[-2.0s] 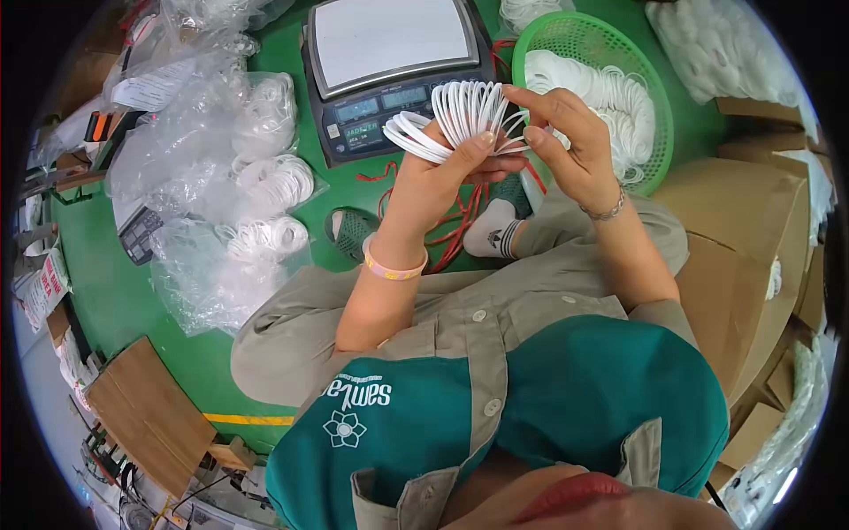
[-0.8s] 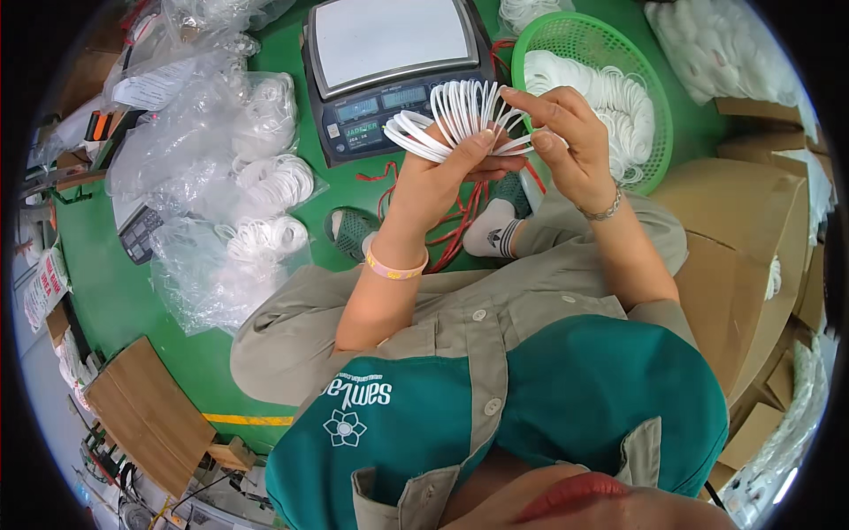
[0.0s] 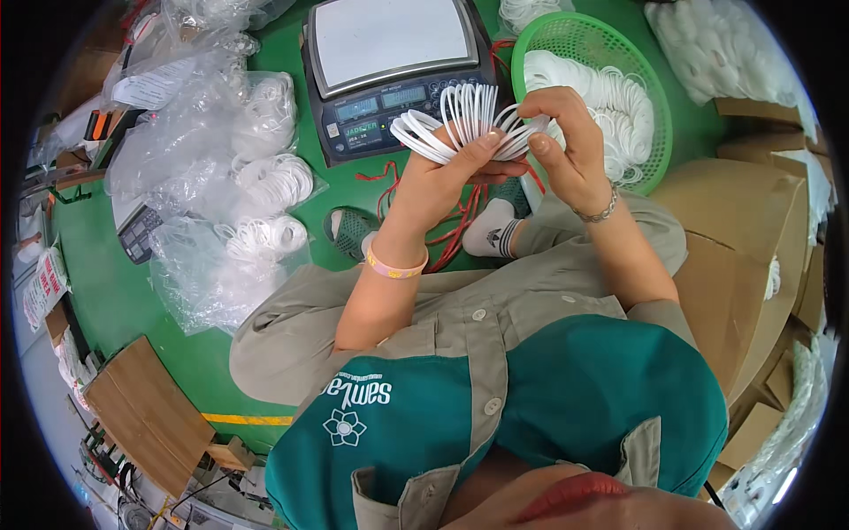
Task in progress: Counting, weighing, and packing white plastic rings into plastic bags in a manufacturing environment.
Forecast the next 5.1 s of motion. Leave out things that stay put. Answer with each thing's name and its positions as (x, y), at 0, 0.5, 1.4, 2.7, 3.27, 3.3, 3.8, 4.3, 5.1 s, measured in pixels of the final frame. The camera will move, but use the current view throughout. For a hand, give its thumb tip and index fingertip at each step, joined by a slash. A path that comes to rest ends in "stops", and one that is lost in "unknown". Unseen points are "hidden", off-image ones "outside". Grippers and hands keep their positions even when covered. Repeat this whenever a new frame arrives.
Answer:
stack of white plastic rings: (478, 118) (478, 119) (479, 122) (485, 124) (488, 129) (488, 129) (495, 137) (492, 151) (450, 89)
small bunch of white plastic rings: (421, 136) (422, 136) (422, 136) (426, 136) (430, 137) (430, 137) (438, 140) (455, 149) (380, 123)
left hand: (488, 135)/(503, 137) (485, 134)/(505, 136) (484, 133)/(507, 135) (488, 136)/(511, 140) (490, 134)/(513, 145) (490, 133)/(512, 145) (497, 143)/(517, 159) (512, 168)/(523, 173) (402, 100)/(424, 91)
right hand: (526, 141)/(518, 104) (524, 141)/(506, 99) (519, 144)/(510, 110) (516, 146)/(501, 101) (519, 146)/(500, 108) (519, 147)/(501, 108) (512, 150)/(495, 107) (512, 160)/(487, 104) (483, 81)/(484, 73)

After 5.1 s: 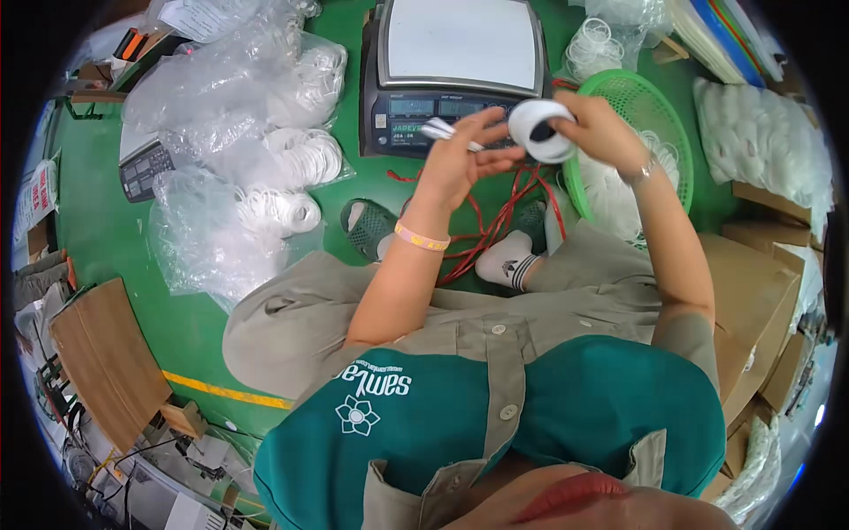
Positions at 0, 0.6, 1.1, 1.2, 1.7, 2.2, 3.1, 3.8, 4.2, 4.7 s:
stack of white plastic rings: (541, 130) (487, 41) stops
stack of white plastic rings: hidden hidden hidden hidden hidden (629, 151) (560, 179) (552, 180) (540, 176) (541, 173)
small bunch of white plastic rings: (444, 131) (454, 139) (494, 181) (502, 201) (538, 205) (559, 203) (527, 186) (512, 175) (502, 174) (510, 170)
left hand: (477, 117)/(495, 114) (494, 127)/(512, 130) (494, 194)/(484, 190) (501, 198)/(491, 192) (542, 224)/(531, 225) (562, 220)/(558, 223) (571, 204)/(573, 202) (548, 184)/(556, 186) stops
right hand: (554, 123)/(556, 116) (502, 44)/(507, 30) (611, 113)/(613, 119) (608, 152)/(611, 151) (587, 138)/(601, 121) (636, 149)/(643, 131) (577, 196)/(585, 150) (575, 193)/(574, 168) stops

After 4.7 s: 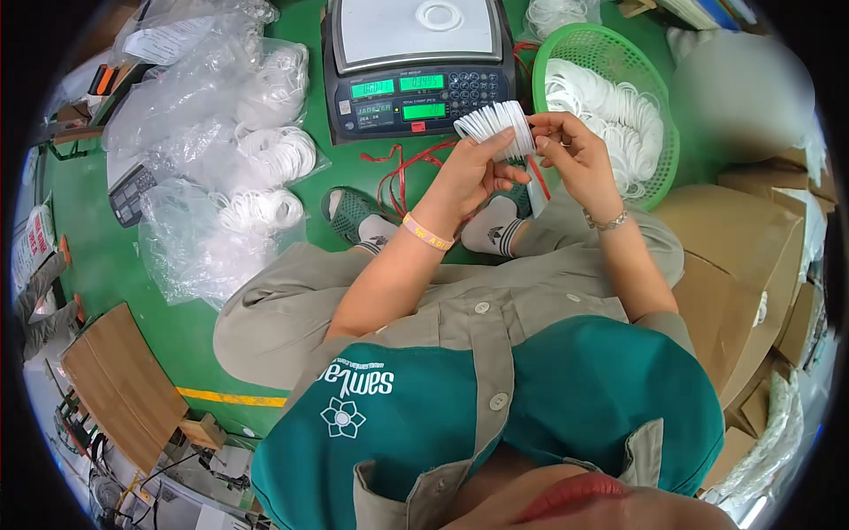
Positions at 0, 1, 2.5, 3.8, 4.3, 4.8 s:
right hand: (543, 140)/(532, 119) (537, 145)/(531, 120) (561, 136)/(548, 104) (564, 138)/(561, 122) (562, 142)/(553, 113) (556, 144)/(550, 108)

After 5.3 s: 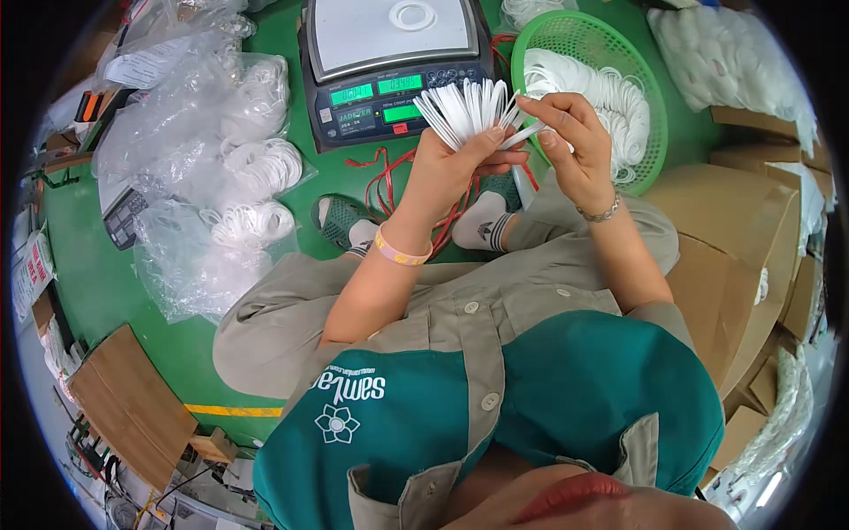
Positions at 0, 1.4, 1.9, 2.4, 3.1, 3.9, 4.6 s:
left hand: (494, 129)/(507, 123) (495, 126)/(508, 125) (498, 132)/(511, 128) (502, 136)/(512, 125) (510, 145)/(513, 138) (501, 136)/(513, 131) (497, 134)/(512, 131)

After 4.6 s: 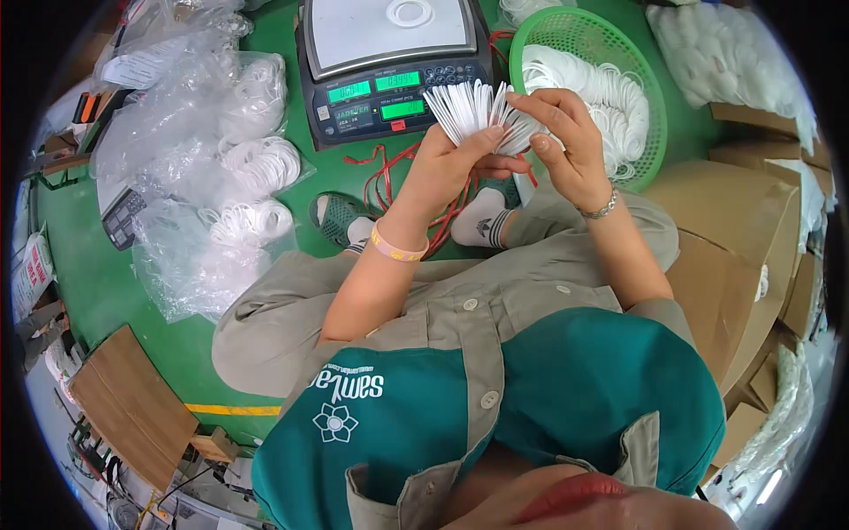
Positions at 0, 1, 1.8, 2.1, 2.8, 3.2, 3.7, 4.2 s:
stack of white plastic rings: (484, 118) (489, 122) (490, 124) (504, 128) (447, 69) (363, 28) stops
small bunch of white plastic rings: (446, 115) (454, 116) (455, 117) (459, 114) (390, 100) (393, 106) (432, 100) (508, 145)
left hand: (495, 130)/(510, 127) (502, 137)/(517, 132) (504, 136)/(510, 135) (499, 129)/(512, 130) (394, 92)/(410, 92) (420, 95)/(425, 97) (457, 101)/(471, 101) (540, 165)/(549, 166)
right hand: (530, 137)/(518, 101) (526, 140)/(519, 110) (526, 141)/(513, 105) (527, 140)/(521, 111) (469, 54)/(461, 40) (369, 22)/(371, 17) (407, 8)/outside (565, 118)/(550, 107)

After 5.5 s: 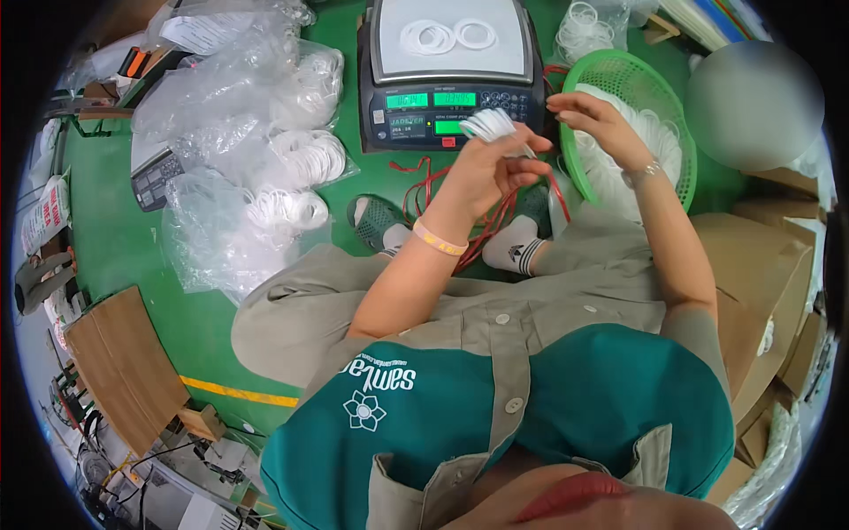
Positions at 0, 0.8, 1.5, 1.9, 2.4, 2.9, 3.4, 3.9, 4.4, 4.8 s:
stack of white plastic rings: (475, 34) (470, 53) (449, 83) (511, 67) (636, 155) hidden hidden hidden hidden hidden
stack of white plastic rings: (427, 38) (427, 38) (443, 56) (509, 60) (634, 154) hidden hidden hidden hidden hidden
small bunch of white plastic rings: (491, 129) (397, 119) (394, 119) (403, 122) (552, 175) (599, 154) hidden hidden hidden hidden
clear plastic bag with white rings: (223, 241) (223, 241) (223, 241) (223, 241) (223, 241) (223, 241) (223, 241) (223, 241) (223, 241) (272, 293)
left hand: (517, 134)/(526, 134) (406, 104)/(410, 104) (401, 104)/(406, 104) (421, 106)/(428, 105) (563, 202)/(561, 203) (609, 180)/(607, 184) (550, 164)/(547, 151) outside (202, 285)/(162, 286) (212, 276)/(207, 274)
right hand: (561, 117)/(546, 102) (494, 66)/(484, 53) (455, 82)/(443, 64) (519, 56)/(518, 44) (640, 154)/(639, 138) (609, 171)/(590, 155) (650, 130)/(650, 121) (640, 151)/(639, 148) (617, 158)/(618, 155) (619, 170)/(621, 158)

